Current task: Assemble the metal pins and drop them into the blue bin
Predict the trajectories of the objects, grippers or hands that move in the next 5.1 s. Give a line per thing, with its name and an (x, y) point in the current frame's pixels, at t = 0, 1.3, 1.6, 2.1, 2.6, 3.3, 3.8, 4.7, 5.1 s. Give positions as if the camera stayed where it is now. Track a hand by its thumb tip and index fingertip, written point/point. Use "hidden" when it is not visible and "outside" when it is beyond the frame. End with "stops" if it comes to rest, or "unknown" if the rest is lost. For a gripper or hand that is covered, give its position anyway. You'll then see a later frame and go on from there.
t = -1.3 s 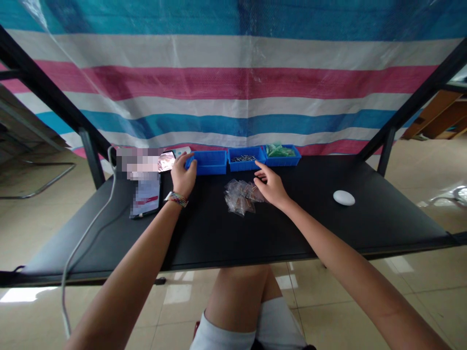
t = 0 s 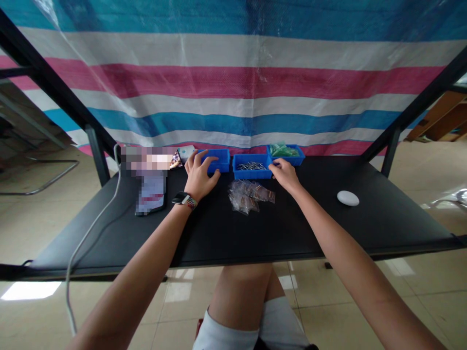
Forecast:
bunch of metal pins: (251, 166) (257, 173) (257, 171) (255, 177) (254, 180) (249, 193) (254, 191) (259, 186) (259, 186)
left hand: (218, 171)/(219, 161) (239, 191)/(239, 188) (239, 190)/(239, 190) (239, 187)/(240, 188) (254, 204)/(257, 197) (262, 238)/(280, 221) (262, 240)/(281, 217) (257, 205)/(259, 199) (255, 204)/(255, 190)
right hand: (269, 166)/(270, 165) (276, 171)/(275, 155) (273, 168)/(275, 158) (267, 172)/(265, 159) (263, 180)/(261, 163) (266, 194)/(261, 176) (267, 188)/(264, 171) (257, 176)/(257, 161) (263, 164)/(263, 151)

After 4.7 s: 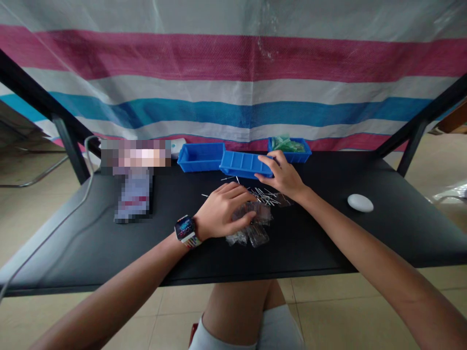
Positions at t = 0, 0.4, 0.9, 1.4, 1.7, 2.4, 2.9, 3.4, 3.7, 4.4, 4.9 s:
blue plastic bin: (247, 165) (250, 163) (247, 156) (244, 158) (245, 157) stops
blue plastic bin: (290, 151) (290, 151) (290, 151) (290, 151) (290, 151) (290, 151) (290, 151) (290, 151) (291, 151) (300, 167) (304, 168)
pile of green packets: (287, 145) (287, 145) (287, 145) (287, 145) (287, 145) (287, 145) (287, 145) (287, 145) (287, 145) (300, 163) (294, 175)
left hand: (256, 214)/(258, 205) (253, 210)/(253, 193) (256, 208)/(255, 182) (263, 204)/(261, 185) (261, 204)/(263, 189) (232, 203)/(235, 182) (220, 179)/(221, 172) (198, 158)/(205, 165) (206, 163)/(210, 169) (261, 203)/(271, 187) (268, 214)/(274, 197)
right hand: (256, 176)/(257, 159) (263, 163)/(263, 147) (264, 145)/(261, 137) (256, 149)/(254, 145) (251, 147)/(251, 144) (240, 162)/(238, 149) (244, 165)/(241, 156) (310, 143)/(309, 136) (303, 154)/(303, 151) (318, 166)/(321, 169) (319, 162)/(330, 166)

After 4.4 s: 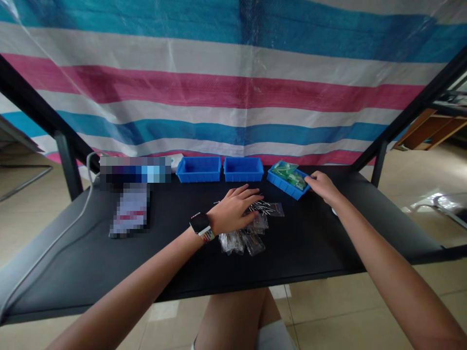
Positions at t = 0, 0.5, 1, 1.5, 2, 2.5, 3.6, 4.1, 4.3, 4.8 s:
blue plastic bin: (289, 180) (292, 180) (294, 172) (301, 162) (286, 167) (280, 170) stops
bunch of metal pins: (262, 207) (262, 207) (262, 207) (262, 207) (262, 207) (262, 207) (236, 201) (238, 196) (238, 192) (233, 199)
pile of green packets: (290, 176) (285, 187) (281, 198) (281, 198) (281, 198) (281, 198) (262, 215) (248, 225) (252, 227) (249, 229)
pile of clear packets: (244, 237) (244, 237) (244, 237) (244, 237) (244, 237) (244, 237) (243, 236) (233, 249) (221, 226) (216, 229)
left hand: (256, 214)/(264, 199) (263, 224)/(268, 208) (262, 222)/(267, 208) (261, 222)/(266, 209) (260, 222)/(266, 209) (259, 224)/(265, 211) (221, 232)/(233, 211) (229, 216)/(234, 199) (259, 271)/(265, 256) (265, 290)/(275, 261)
right hand: (305, 179)/(309, 182) (305, 176)/(315, 179) (310, 184)/(315, 190) (315, 168)/(318, 170) (288, 160)/(295, 159) (283, 166)/(284, 163) (272, 223)/(260, 211) (250, 241)/(237, 220) (261, 201)/(244, 194) (230, 203)/(222, 196)

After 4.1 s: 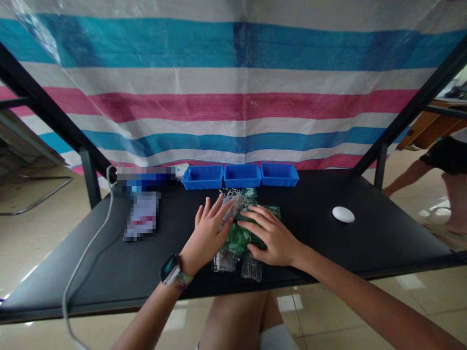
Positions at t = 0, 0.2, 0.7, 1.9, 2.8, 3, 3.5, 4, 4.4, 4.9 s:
bunch of metal pins: (236, 201) (234, 198) (232, 205) (245, 196) (250, 197) (253, 198) (260, 201) stops
pile of green packets: (248, 228) (250, 230) (250, 233) (258, 226) (256, 233) stops
pile of clear packets: (232, 251) (220, 230) (218, 233) (209, 221) (225, 219) (223, 233) (222, 229) stops
small clear parts bag: hidden hidden hidden hidden hidden hidden hidden (271, 200) (268, 197) (247, 183)
left hand: (230, 221)/(235, 205) (258, 273)/(264, 258) (266, 293)/(275, 264) (222, 250)/(223, 222) (225, 213)/(221, 197) (239, 207)/(238, 191) (241, 209)/(240, 194) (234, 193)/(233, 196) (243, 185)/(245, 189) (243, 186)/(246, 183)
right hand: (250, 245)/(238, 224) (259, 206)/(243, 199) (233, 209)/(224, 202) (270, 230)/(266, 201) (248, 205)/(245, 191) (242, 199)/(239, 188) (259, 194)/(254, 194) (266, 190)/(261, 189) (265, 198)/(257, 194) (252, 183)/(250, 173)

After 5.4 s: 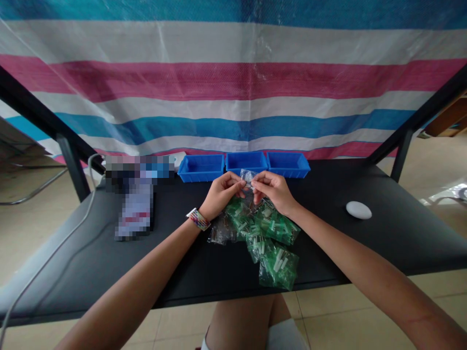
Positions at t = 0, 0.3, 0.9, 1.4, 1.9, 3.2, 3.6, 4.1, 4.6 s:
small clear parts bag: (247, 181) (250, 184) (250, 187) (250, 185) (252, 186) hidden hidden hidden (198, 169)
small clear parts bag: hidden hidden hidden hidden hidden hidden (258, 194) (256, 192) (261, 180)
left hand: (248, 182)/(242, 184) (249, 182)/(245, 187) (247, 183)/(242, 180) (248, 185)/(241, 181) (248, 184)/(243, 184) (192, 158)/(194, 160) (206, 167)/(211, 165) (219, 170)/(221, 171) (228, 174)/(229, 170)
right hand: (251, 182)/(253, 181) (255, 179)/(257, 182) (254, 182)/(255, 181) (254, 184)/(256, 183) (255, 181)/(256, 177) (259, 191)/(250, 194) (257, 195)/(249, 196) (256, 194)/(247, 190) (258, 182)/(264, 182)

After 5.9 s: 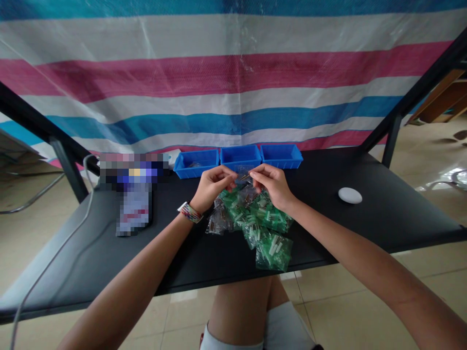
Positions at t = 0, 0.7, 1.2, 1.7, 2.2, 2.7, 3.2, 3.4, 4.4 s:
small clear parts bag: (243, 180) (243, 180) (242, 180) (242, 178) (241, 179) (239, 173) (208, 170) (199, 164) (199, 164)
left hand: (239, 177)/(235, 180) (239, 177)/(235, 178) (238, 176)/(234, 179) (236, 174)/(234, 175) (240, 179)/(236, 175) (235, 173)/(231, 175) (211, 162)/(211, 166) (229, 175)/(230, 174) (236, 176)/(238, 165)
right hand: (250, 173)/(251, 176) (250, 172)/(253, 177) (248, 174)/(251, 178) (250, 172)/(249, 172) (249, 176)/(250, 177) (251, 174)/(249, 175) (249, 184)/(244, 187) (247, 190)/(241, 193) (244, 186)/(240, 180)

